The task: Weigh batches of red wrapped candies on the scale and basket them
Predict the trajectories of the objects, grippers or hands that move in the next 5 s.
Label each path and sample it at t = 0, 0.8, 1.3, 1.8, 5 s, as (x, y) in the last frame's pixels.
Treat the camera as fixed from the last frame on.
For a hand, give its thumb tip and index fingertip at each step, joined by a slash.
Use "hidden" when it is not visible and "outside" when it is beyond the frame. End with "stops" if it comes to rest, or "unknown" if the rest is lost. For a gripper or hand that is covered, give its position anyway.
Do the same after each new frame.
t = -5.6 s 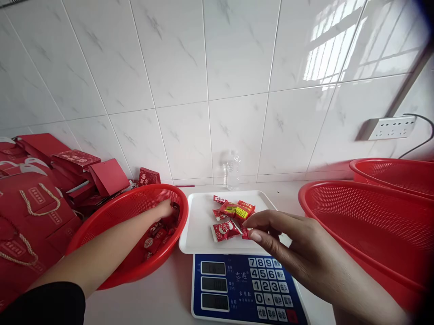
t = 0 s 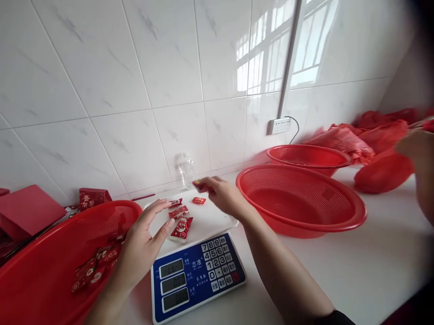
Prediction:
red and yellow wrapped candies: (201, 185) (266, 194) stops
bunch of red wrapped candies: (181, 222) (181, 222) (173, 215) (172, 215) (257, 206)
left hand: (173, 218)/(172, 204) (102, 209)/(112, 200) (79, 214)/(93, 205) (77, 220)/(86, 211) unknown
right hand: (214, 193)/(199, 186) (178, 243)/(172, 205) (163, 226)/(166, 204) (169, 225)/(167, 216) (178, 222)/(171, 202)

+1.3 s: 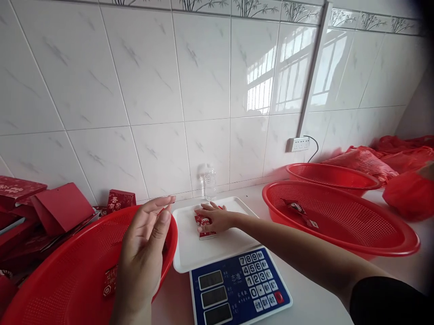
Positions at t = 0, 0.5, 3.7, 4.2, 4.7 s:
bunch of red wrapped candies: (205, 223) (204, 223) (303, 219) stops
right hand: (198, 233)/(195, 211) (201, 233)/(197, 224) (242, 227)/(228, 207) (245, 230)/(229, 211) (245, 232)/(229, 212)

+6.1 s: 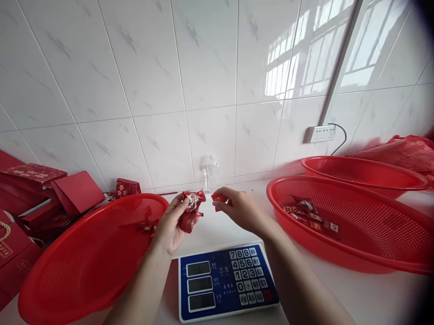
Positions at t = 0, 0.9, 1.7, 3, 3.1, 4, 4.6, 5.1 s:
small orange-red wrapped candy: (217, 197) (228, 226) stops
dark red wrapped candy: hidden (216, 191) (212, 217) hidden hidden hidden hidden hidden
dark red candy with white pattern: (194, 199) (188, 206) (216, 194) (218, 209) stops
handful of red wrapped candies: (189, 217) (188, 220) (195, 220) (212, 223) (212, 223) (217, 221) (211, 225) (211, 225)
left hand: (194, 198)/(191, 195) (188, 201)/(185, 192) (193, 203)/(188, 189) (215, 234)/(220, 221) (214, 234)/(220, 222) (215, 238)/(222, 227) (196, 216)/(204, 211) unknown
right hand: (216, 202)/(212, 202) (220, 191)/(226, 201) (220, 192)/(223, 198) (221, 206)/(217, 201) (220, 209)/(216, 204) (226, 219)/(211, 209) (221, 212)/(213, 206) (222, 211)/(214, 200)

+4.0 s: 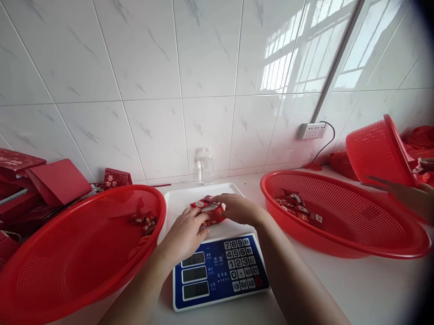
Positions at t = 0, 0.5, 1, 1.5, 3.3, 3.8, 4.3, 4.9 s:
red candy with round white logo: hidden hidden hidden hidden hidden hidden (134, 209) (196, 199)
left hand: (210, 229)/(218, 219) (193, 207)/(200, 203) unknown
right hand: (221, 211)/(207, 201) (217, 204)/(209, 198) (218, 203)/(210, 192) (216, 208)/(209, 194) (218, 207)/(208, 201) (219, 206)/(211, 196) (223, 202)/(215, 191) (231, 199)/(222, 186)

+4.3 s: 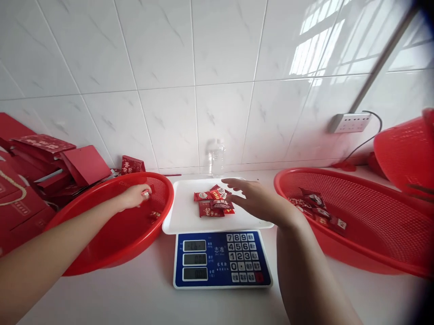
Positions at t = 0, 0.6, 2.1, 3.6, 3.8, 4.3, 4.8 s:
red candy with round white logo: (146, 193) (204, 190) (196, 189) stops
left hand: (155, 190)/(154, 189) (209, 190)/(214, 182) (157, 179)/(158, 152) (24, 175)/(52, 148) (30, 172)/(61, 149) (60, 174)/(85, 152) (83, 175)/(98, 156)
right hand: (229, 194)/(222, 182) (237, 191)/(229, 178) (242, 175)/(280, 122) (193, 194)/(198, 198) (209, 187)/(211, 189) (218, 218)/(212, 187) (218, 202)/(211, 196)

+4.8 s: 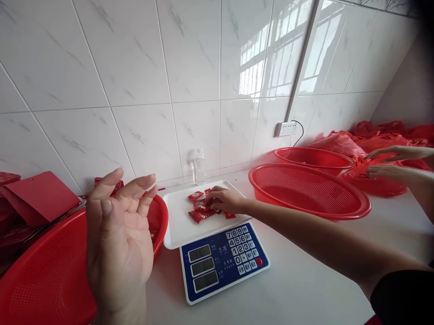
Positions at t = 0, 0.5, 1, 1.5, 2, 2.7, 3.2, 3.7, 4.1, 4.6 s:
small orange-red wrapped candy: (230, 215) (230, 215) (230, 215) hidden hidden (252, 180) hidden hidden hidden hidden
handful of red wrapped candies: (201, 212) (201, 212) (201, 212) (195, 209) (196, 206) (258, 179) (269, 185) (294, 198) (294, 198) hidden
small red wrapped candy: (210, 196) (247, 171) (262, 180) (290, 199) (290, 199) hidden hidden hidden hidden hidden
red candy with round white logo: (196, 196) (196, 196) (196, 196) (196, 196) (196, 196) (196, 196) (196, 196) (188, 196) (204, 191) hidden
left hand: (107, 196)/(124, 173) (119, 195)/(136, 174) (128, 193)/(141, 174) (104, 202)/(123, 175) (130, 197)/(144, 175) (153, 200)/(159, 178) (164, 203)/(169, 180) (143, 207)/(149, 180) (155, 207)/(159, 180) (213, 221)/(214, 194)
right hand: (212, 206)/(204, 202) (240, 181)/(237, 175) (245, 199)/(240, 186) (189, 221)/(185, 200) (189, 216)/(190, 209) (250, 174)/(252, 179) (234, 183)/(230, 175) (188, 206)/(187, 200) (213, 192)/(205, 193) (268, 174)/(260, 166)

